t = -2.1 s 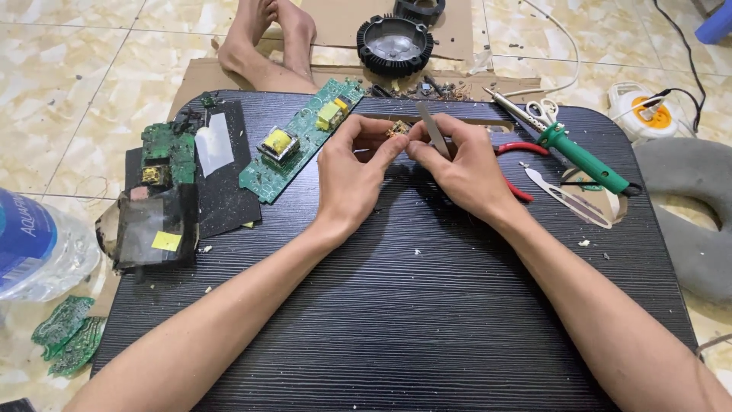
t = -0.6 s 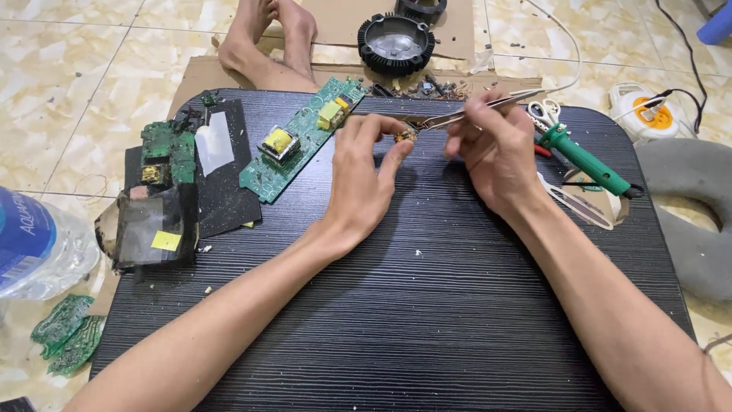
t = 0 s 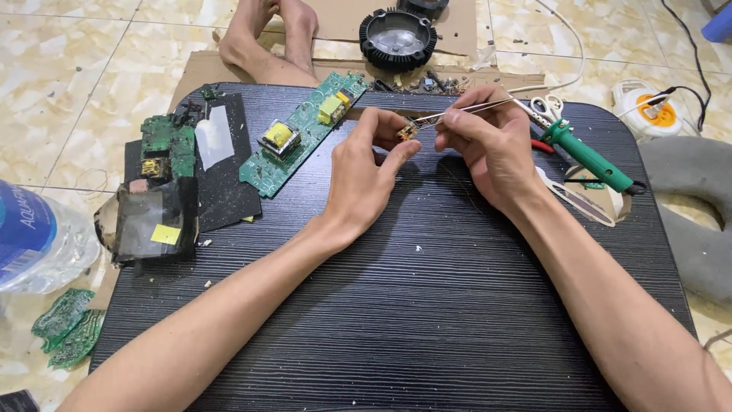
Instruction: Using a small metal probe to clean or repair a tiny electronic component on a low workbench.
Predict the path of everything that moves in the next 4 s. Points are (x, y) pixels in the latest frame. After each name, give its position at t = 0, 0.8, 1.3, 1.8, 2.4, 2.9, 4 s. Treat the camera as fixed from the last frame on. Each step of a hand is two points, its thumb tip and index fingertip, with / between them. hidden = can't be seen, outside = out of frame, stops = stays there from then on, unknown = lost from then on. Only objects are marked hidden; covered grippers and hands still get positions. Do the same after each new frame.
left hand: (420, 142)/(404, 127) (417, 138)/(409, 120) (410, 138)/(414, 118) stops

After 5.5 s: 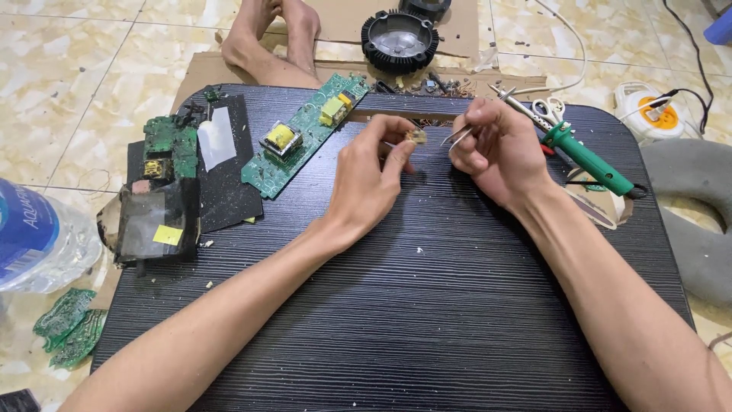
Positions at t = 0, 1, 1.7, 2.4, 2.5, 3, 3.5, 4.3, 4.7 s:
small copper-wound transformer component: (417, 136) (420, 132) (413, 134) (411, 134) (410, 132) (404, 133) (394, 131) (390, 125) (383, 128)
metal tweezers: (471, 128) (463, 109) (443, 114) (459, 114) (459, 114) (438, 119) (462, 119) (486, 99) (482, 101)
left hand: (410, 143)/(413, 130) (416, 141)/(416, 126) (416, 136)/(410, 128) (413, 140)/(409, 135) (409, 138)/(404, 132) (402, 137)/(398, 128) (397, 134)/(394, 126) (394, 130)/(389, 123) (387, 131)/(383, 123)
right hand: (476, 113)/(477, 118) (437, 130)/(435, 127) (429, 132)/(427, 129) (438, 137)/(447, 121) (441, 137)/(444, 119) (421, 140)/(422, 132) (448, 125)/(444, 129) (466, 102)/(456, 97) (466, 113)/(451, 107)

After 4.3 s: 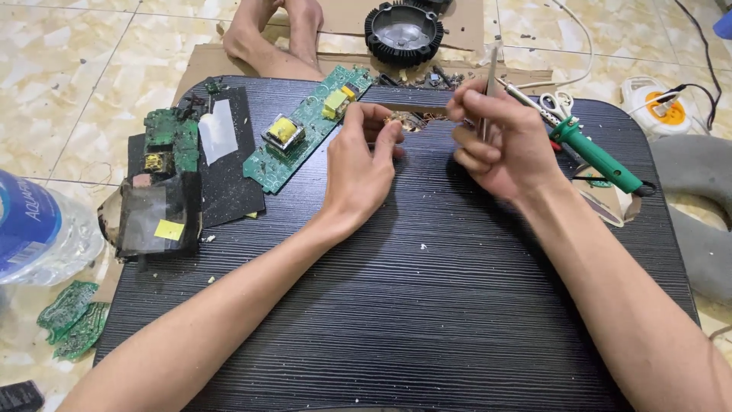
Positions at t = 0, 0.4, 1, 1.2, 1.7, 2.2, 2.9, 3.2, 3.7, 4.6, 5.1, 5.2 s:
small copper-wound transformer component: (391, 119) (385, 122) (377, 117) (384, 115) (385, 118) (381, 116) (386, 123) (388, 124) (402, 130) (400, 119) (406, 120) (407, 119)
metal tweezers: (489, 92) (485, 94) (498, 119) (501, 102) (522, 116) (513, 126) (533, 114) (516, 112) (442, 150) (448, 153) (442, 147) (443, 147)
left hand: (395, 124)/(390, 117) (388, 125)/(384, 117) (375, 120)/(371, 113) (381, 121)/(376, 112) (389, 125)/(380, 122) (387, 121)/(375, 120) (392, 128)/(383, 121) (395, 131)/(385, 121) (405, 140)/(397, 133) (399, 125)/(398, 114) (405, 125)/(403, 110) (405, 125)/(403, 110)
right hand: (469, 95)/(458, 90) (468, 106)/(453, 100) (484, 93)/(448, 88) (471, 107)/(445, 86) (512, 87)/(528, 65) (514, 76)/(535, 45) (518, 83)/(517, 72) (486, 88)/(509, 82) (419, 129)/(411, 127) (424, 126)/(420, 119) (417, 136)/(408, 128) (417, 136)/(409, 128)

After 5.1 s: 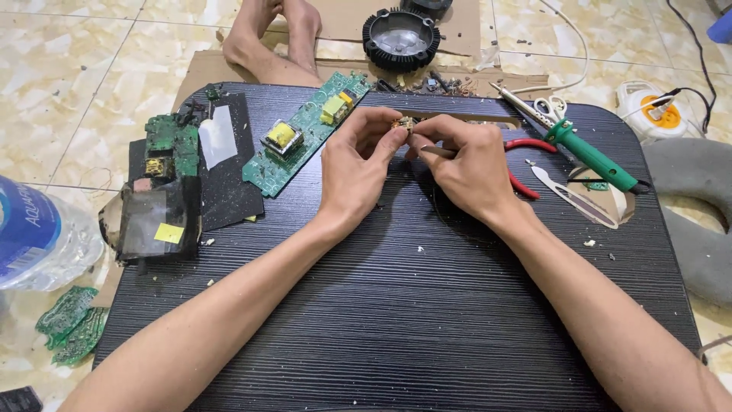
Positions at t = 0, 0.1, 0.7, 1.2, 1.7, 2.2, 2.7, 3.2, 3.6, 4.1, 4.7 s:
metal tweezers: (440, 151) (441, 150) (431, 171) (439, 162) (457, 152) (486, 139) (471, 120) (472, 122) (468, 121) (496, 120) (488, 95)
left hand: (404, 129)/(402, 114) (404, 129)/(402, 114) (411, 126)/(407, 114) (418, 131)/(408, 117) (414, 132)/(408, 119) (413, 141)/(412, 123) (412, 144)/(416, 119) (407, 139)/(394, 119) (411, 143)/(413, 123) stops
right hand: (416, 140)/(406, 132) (415, 140)/(407, 132) (406, 149)/(407, 149) (412, 143)/(411, 143) (429, 135)/(426, 140) (527, 77)/(472, 111) (427, 139)/(423, 122) (429, 132)/(428, 122) (421, 138)/(421, 122) (522, 78)/(466, 99) (519, 69)/(478, 90)

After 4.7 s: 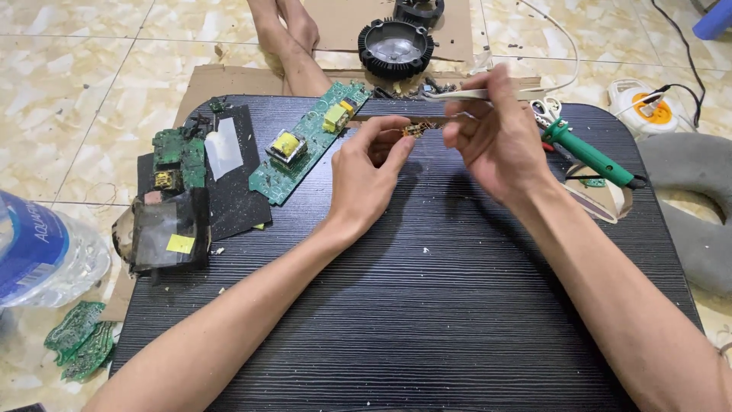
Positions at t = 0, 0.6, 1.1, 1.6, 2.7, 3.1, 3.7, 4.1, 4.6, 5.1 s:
metal tweezers: (480, 94) (471, 119) (470, 123) (470, 122) (465, 124) stops
right hand: (508, 68)/(470, 89) (450, 125)/(455, 103) (446, 130)/(454, 116) (445, 127)/(452, 114) (440, 127)/(449, 119) (432, 128)/(446, 123) (428, 130)/(443, 126) (430, 130)/(442, 127) (437, 132)/(445, 129) (435, 128)/(447, 125)

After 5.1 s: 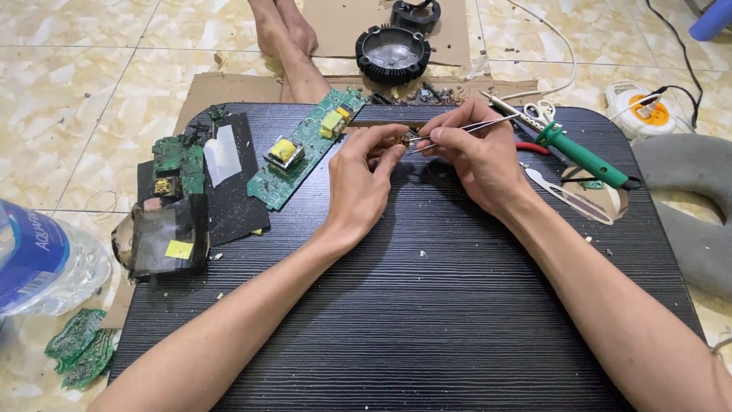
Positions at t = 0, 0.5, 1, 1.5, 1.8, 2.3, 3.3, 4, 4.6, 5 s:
right hand: (433, 131)/(445, 128) (428, 134)/(440, 131) (434, 130)/(446, 127) (432, 132)/(443, 130) (427, 133)/(441, 133) (428, 136)/(441, 135) (443, 125)/(450, 126) (447, 125)/(453, 128) (456, 118)/(461, 120) (421, 144)/(424, 127)

